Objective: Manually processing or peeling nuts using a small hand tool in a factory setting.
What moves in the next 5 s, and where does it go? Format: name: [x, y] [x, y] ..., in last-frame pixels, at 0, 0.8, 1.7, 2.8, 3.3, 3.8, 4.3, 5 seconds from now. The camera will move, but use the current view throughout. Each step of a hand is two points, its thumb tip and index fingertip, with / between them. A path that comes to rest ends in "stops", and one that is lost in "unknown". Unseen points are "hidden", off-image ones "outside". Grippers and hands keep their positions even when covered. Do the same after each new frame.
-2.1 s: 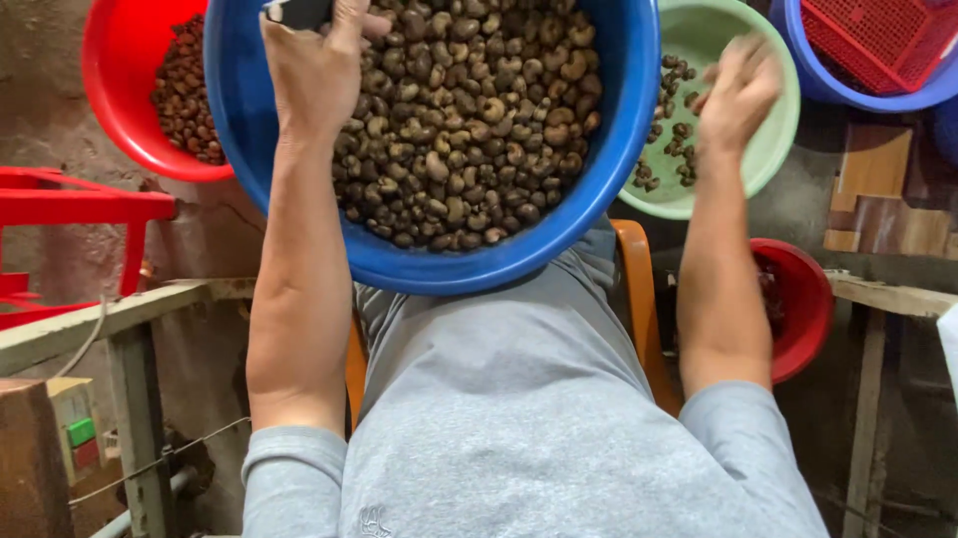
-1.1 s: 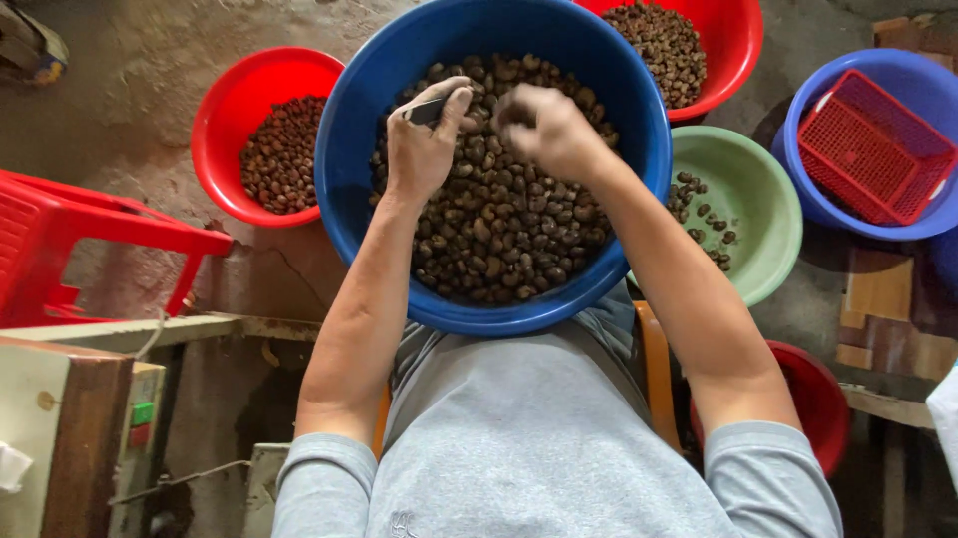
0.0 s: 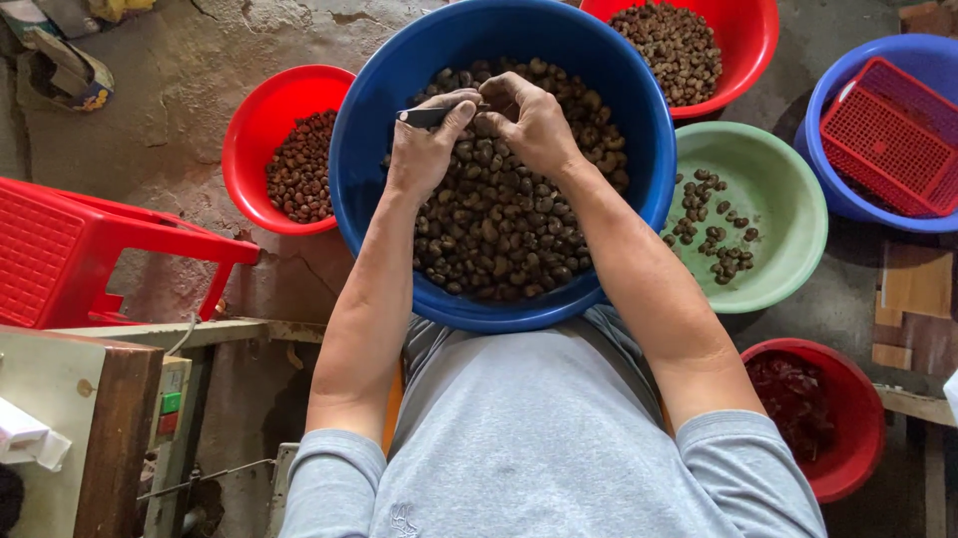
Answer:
brown cashew nut: [485, 109] [478, 103] [484, 101] [495, 87] [497, 91] [496, 96] [484, 102] [482, 110]
left hand: [472, 108]/[477, 95] [463, 98]/[470, 89] [472, 103]/[473, 89] [480, 88]/[487, 74] [484, 93]/[489, 77] [480, 92]/[487, 81] [471, 101]/[477, 92] [467, 107]/[473, 101]
right hand: [481, 120]/[483, 89] [478, 115]/[481, 90] [481, 105]/[479, 97] [490, 99]/[490, 69] [496, 105]/[497, 81] [493, 113]/[501, 87] [488, 118]/[492, 90] [486, 127]/[489, 97]

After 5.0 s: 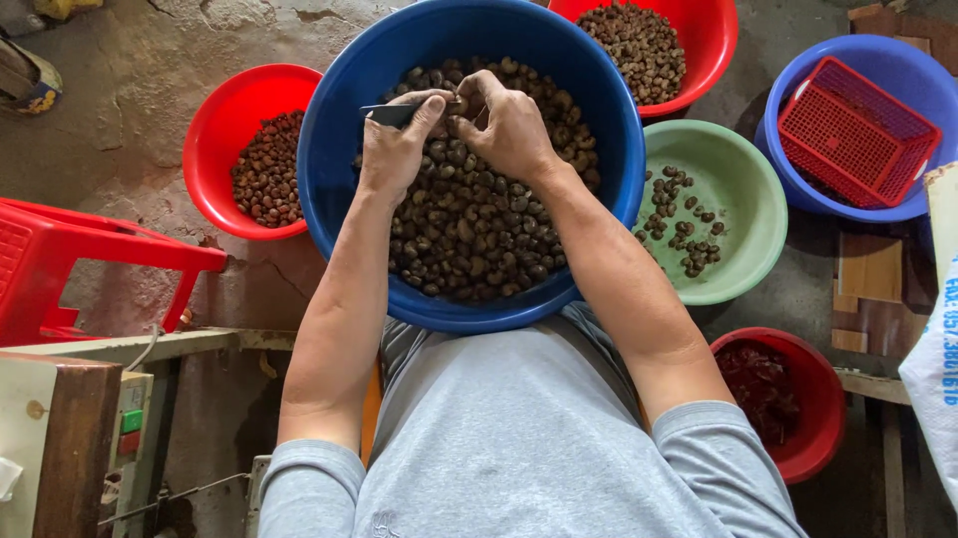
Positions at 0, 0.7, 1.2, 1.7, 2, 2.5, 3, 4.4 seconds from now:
left hand: [441, 103]/[447, 97] [434, 98]/[439, 90] [424, 109]/[427, 101] [429, 117]/[429, 107] [412, 98]/[413, 90] [422, 102]/[424, 92] [423, 97]/[433, 94] [432, 98]/[440, 92]
right hand: [461, 123]/[464, 93] [465, 116]/[471, 85] [677, 105]/[694, 108] [678, 134]/[704, 118] [502, 75]/[496, 51] [461, 172]/[451, 161] [455, 127]/[454, 118] [447, 119]/[451, 112]

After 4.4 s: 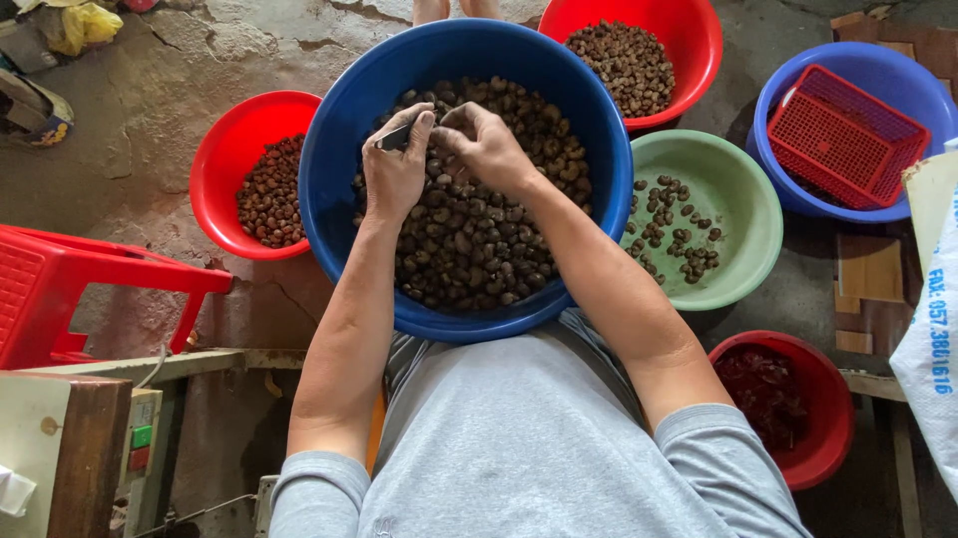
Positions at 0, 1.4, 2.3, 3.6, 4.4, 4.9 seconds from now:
small dark peeling knife: [398, 136] [378, 132] [381, 131] [367, 139] [353, 134] [358, 137]
large blue basin of cashews: [465, 181] [465, 181] [465, 181] [452, 179] [429, 171] [453, 185]
left hand: [425, 109]/[432, 103] [417, 112]/[429, 99] [420, 112]/[431, 104] [404, 112]/[414, 105] [389, 112]/[395, 99] [403, 113]/[407, 104]
right hand: [441, 129]/[444, 123] [444, 113]/[444, 99] [432, 131]/[440, 101] [570, 114]/[571, 107] [726, 220]/[718, 223] unknown

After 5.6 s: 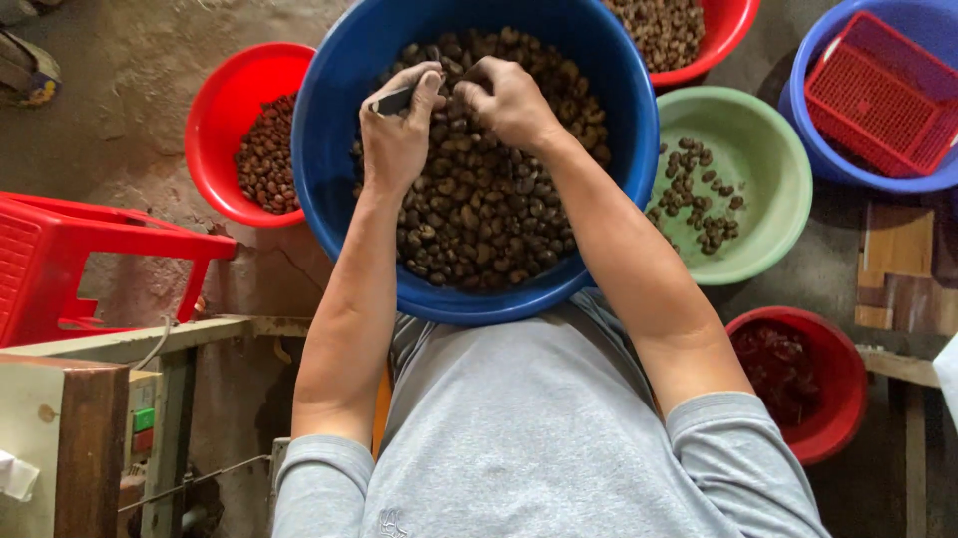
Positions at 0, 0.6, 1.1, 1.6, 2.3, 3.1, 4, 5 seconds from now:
right hand: [467, 94]/[473, 86] [449, 88]/[452, 73] [454, 82]/[448, 64] [449, 89]/[445, 61] [445, 91]/[450, 73] [450, 104]/[452, 73] [453, 83]/[453, 78] [456, 103]/[458, 73]

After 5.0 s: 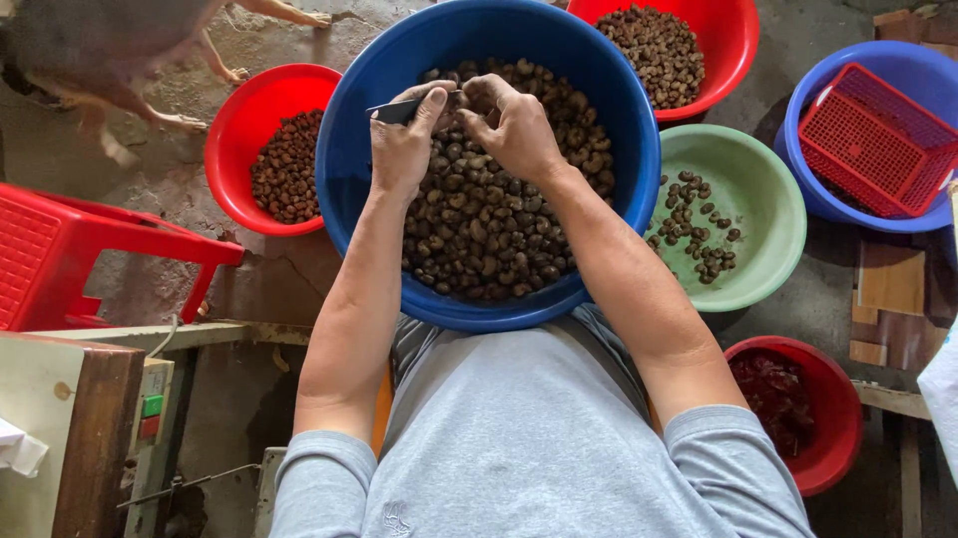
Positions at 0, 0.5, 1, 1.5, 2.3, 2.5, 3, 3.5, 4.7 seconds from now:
left hand: [443, 93]/[450, 84] [446, 92]/[448, 78] [451, 94]/[456, 82] [448, 92]/[453, 80] [444, 90]/[451, 77] [442, 89]/[450, 78] [434, 87]/[438, 76] [428, 96]/[433, 89] [415, 105]/[413, 95]
right hand: [464, 117]/[468, 89] [468, 91]/[454, 91] [468, 95]/[457, 80] [473, 91]/[463, 88] [478, 85]/[464, 85] [478, 84]/[466, 86] [476, 81]/[468, 79] [733, 77]/[730, 73] [476, 119]/[474, 83]

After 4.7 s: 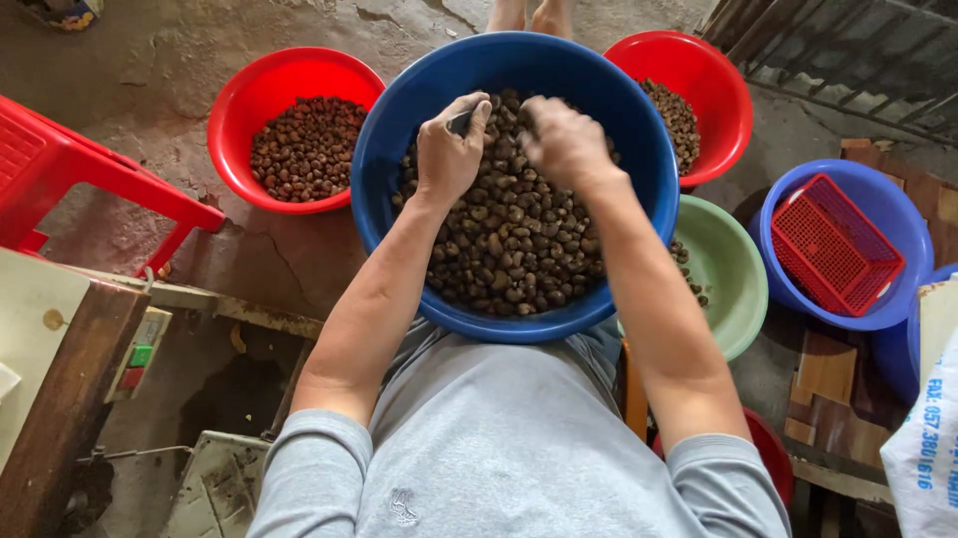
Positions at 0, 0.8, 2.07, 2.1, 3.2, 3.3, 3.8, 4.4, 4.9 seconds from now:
left hand: [487, 108]/[486, 99] [500, 105]/[497, 93] [515, 113]/[522, 103] [516, 112]/[522, 103] [513, 102]/[520, 95] stops
right hand: [530, 136]/[536, 102] [546, 153]/[544, 132] [512, 126]/[520, 104] [513, 126]/[520, 104] [509, 127]/[529, 106] [509, 126]/[530, 104] [506, 123]/[532, 106] [516, 120]/[535, 109] [508, 126]/[530, 109]

